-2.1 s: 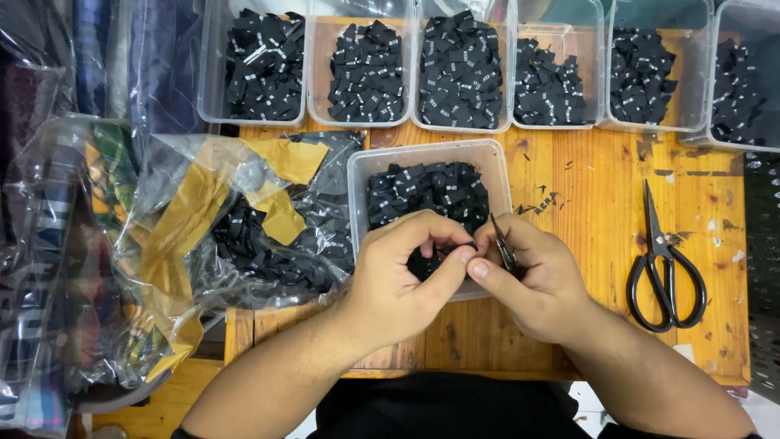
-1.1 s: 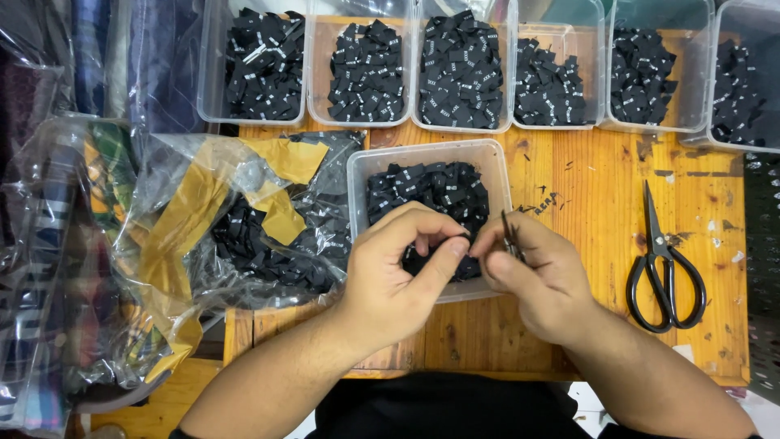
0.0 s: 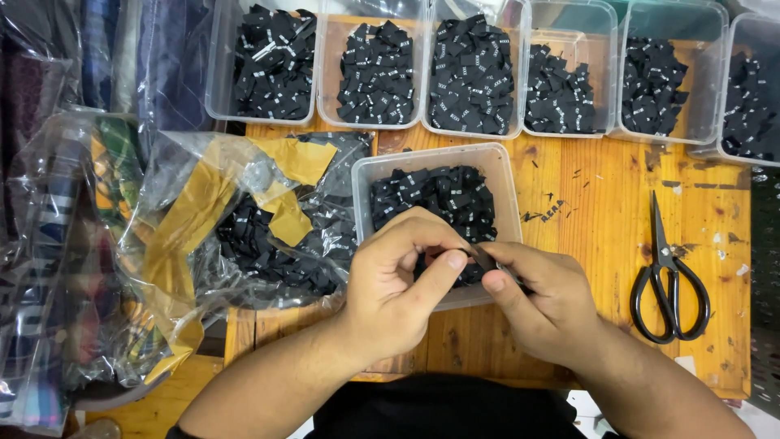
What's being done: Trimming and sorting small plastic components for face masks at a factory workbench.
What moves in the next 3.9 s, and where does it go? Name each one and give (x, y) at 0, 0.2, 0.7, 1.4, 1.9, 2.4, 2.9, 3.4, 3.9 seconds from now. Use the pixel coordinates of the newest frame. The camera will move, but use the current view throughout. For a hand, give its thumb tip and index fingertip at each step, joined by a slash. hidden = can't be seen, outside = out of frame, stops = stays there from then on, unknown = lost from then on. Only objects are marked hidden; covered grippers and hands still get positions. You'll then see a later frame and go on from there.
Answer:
small black thread snips: (497, 266) (496, 268) (497, 270) (498, 272) (501, 269) (499, 273) (506, 245) (545, 251) (551, 249)
small black label piece: (468, 251) (467, 251) (469, 254) (472, 257) (472, 256) (474, 258) (464, 245) (508, 235) (512, 239)
left hand: (458, 251)/(462, 253) (457, 251)/(462, 253) (460, 254)/(464, 253) (463, 257)/(467, 262) (465, 258)/(469, 257) (466, 259)/(471, 256) (454, 248)/(460, 242) (472, 273)/(504, 249) (481, 282)/(506, 252)
right hand: (490, 279)/(470, 253) (488, 282)/(469, 255) (485, 282)/(469, 255) (486, 285)/(471, 259) (489, 280)/(475, 258) (487, 280)/(471, 264) (513, 263)/(482, 252) (510, 265)/(509, 254) (512, 254)/(512, 257)

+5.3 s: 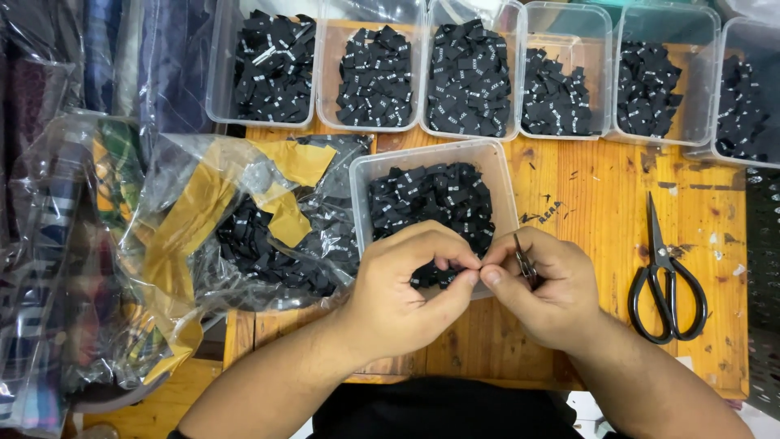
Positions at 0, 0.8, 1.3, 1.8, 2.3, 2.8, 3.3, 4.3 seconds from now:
small black thread snips: (525, 262) (519, 261) (515, 262) (509, 261) (498, 250) (502, 248) (499, 249) (499, 257)
small black label piece: (480, 267) (479, 261) (470, 259) (473, 262) (476, 247) (471, 241) (476, 248) (478, 253)
left hand: (474, 269)/(474, 268) (469, 260)/(482, 251) (453, 257)/(471, 249) (455, 256)/(474, 253) (464, 253)/(470, 243) (467, 250)/(475, 231) (465, 250)/(473, 244) (469, 256)/(474, 251)
right hand: (488, 271)/(488, 270) (488, 269)/(486, 261) (489, 269)/(479, 258) (493, 271)/(477, 257) (503, 266)/(476, 238) (507, 266)/(482, 237) (507, 266)/(487, 234) (496, 272)/(483, 237)

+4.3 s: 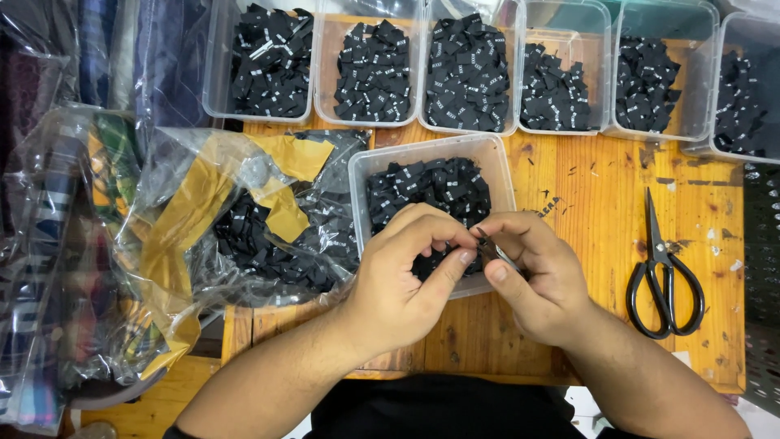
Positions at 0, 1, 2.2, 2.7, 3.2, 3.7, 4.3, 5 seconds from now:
small black thread snips: (497, 251) (497, 252) (510, 241) (504, 235) (502, 248) (514, 247) (502, 255) (499, 259)
left hand: (467, 250)/(472, 244) (470, 255)/(473, 250) (471, 252)/(467, 234) (470, 252)/(463, 242) (474, 254)/(470, 238) (462, 245)/(464, 234) (456, 241)/(458, 236) (456, 244)/(460, 241)
right hand: (494, 266)/(482, 232) (491, 267)/(481, 235) (517, 258)/(494, 231) (506, 253)/(493, 219) (500, 261)/(491, 238) (511, 256)/(504, 234) (493, 266)/(486, 238) (488, 269)/(481, 240)

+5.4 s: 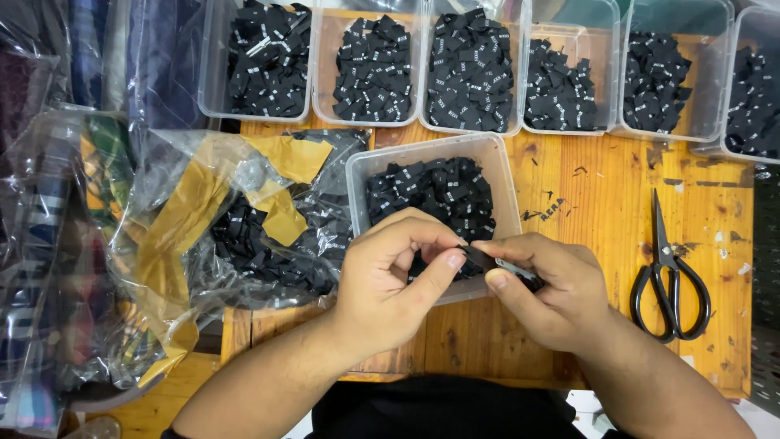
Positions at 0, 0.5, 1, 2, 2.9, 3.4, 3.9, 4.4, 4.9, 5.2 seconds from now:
small black thread snips: (501, 265) (503, 266) (512, 247) (520, 251) (543, 208) (540, 202) (539, 202) (531, 199) (537, 202) (532, 209)
small black label piece: (464, 250) (465, 253) (272, 127) hidden hidden hidden hidden hidden hidden hidden
left hand: (458, 254)/(459, 248) (458, 256)/(460, 253) (245, 145)/(254, 112) (272, 115)/(265, 98) (400, 246)/(409, 234) (407, 234)/(427, 231) (401, 244)/(410, 251) (429, 244)/(434, 250) (449, 240)/(453, 242) (419, 232)/(420, 232)
right hand: (493, 276)/(482, 246) (493, 272)/(482, 245) (521, 263)/(504, 232) (527, 268)/(516, 233) (546, 223)/(549, 197) (543, 216)/(548, 192) (526, 204)/(539, 180) (506, 197)/(526, 172) (515, 202)/(532, 176) (510, 210)/(526, 183)

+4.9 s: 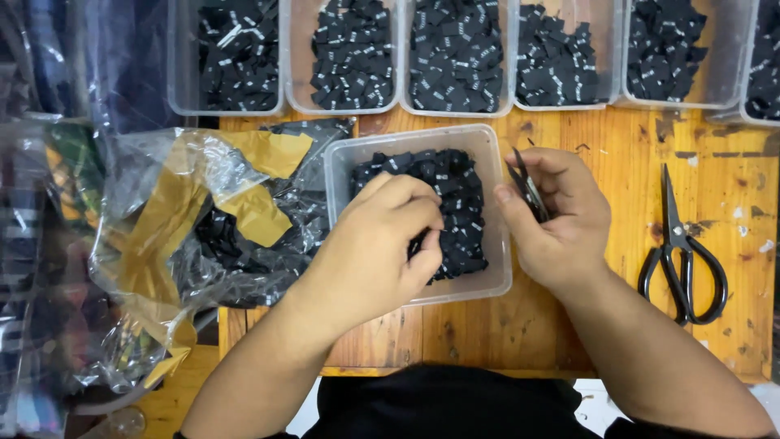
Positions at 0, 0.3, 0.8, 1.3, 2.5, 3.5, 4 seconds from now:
small black thread snips: (528, 188) (523, 196) (517, 214) (513, 224) (515, 228) (489, 260) (480, 261)
small black label piece: hidden (409, 227) (408, 219) (422, 224) hidden (421, 235) (424, 244)
left hand: (431, 234)/(435, 236) (395, 229)/(395, 229) (405, 230)/(415, 207) (423, 241)/(404, 221) (449, 268)/(430, 227) (419, 247)/(414, 226) (415, 248)/(418, 242)
right hand: (505, 188)/(522, 159) (499, 197)/(515, 167) (492, 217)/(509, 186) (490, 231)/(497, 195) (490, 233)/(494, 202) (483, 275)/(468, 233) (469, 277)/(460, 238)

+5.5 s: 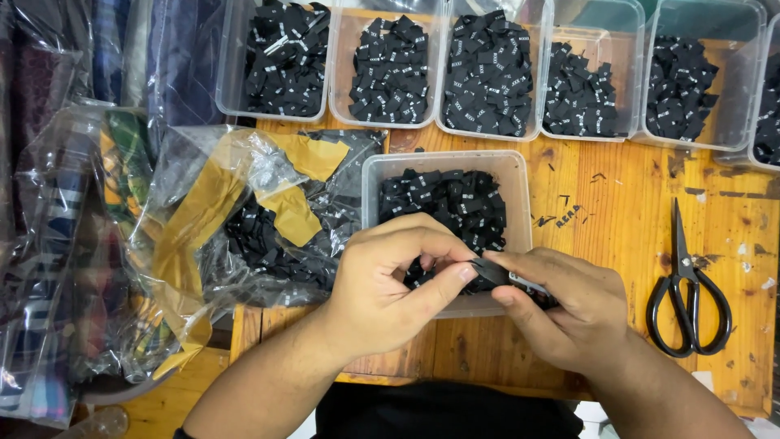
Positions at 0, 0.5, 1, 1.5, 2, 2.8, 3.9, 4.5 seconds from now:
small black thread snips: (512, 279) (518, 278) (512, 278) (512, 279) (513, 277) (533, 250) (534, 251) (519, 262)
small black label piece: (474, 265) (477, 263) (475, 264) (476, 264) (474, 261) (453, 247) (471, 251) (469, 243)
left hand: (471, 265)/(471, 265) (471, 263)/(471, 263) (470, 263)/(471, 263) (472, 265)/(472, 265) (469, 263)/(470, 260) (439, 254)/(476, 228) (460, 247)/(468, 245) (459, 250)/(461, 236)
right hand: (494, 294)/(492, 256) (503, 288)/(494, 254) (495, 292)/(491, 253) (494, 289)/(492, 255) (499, 292)/(491, 252) (524, 263)/(522, 228) (525, 263)/(518, 228) (505, 276)/(502, 239)

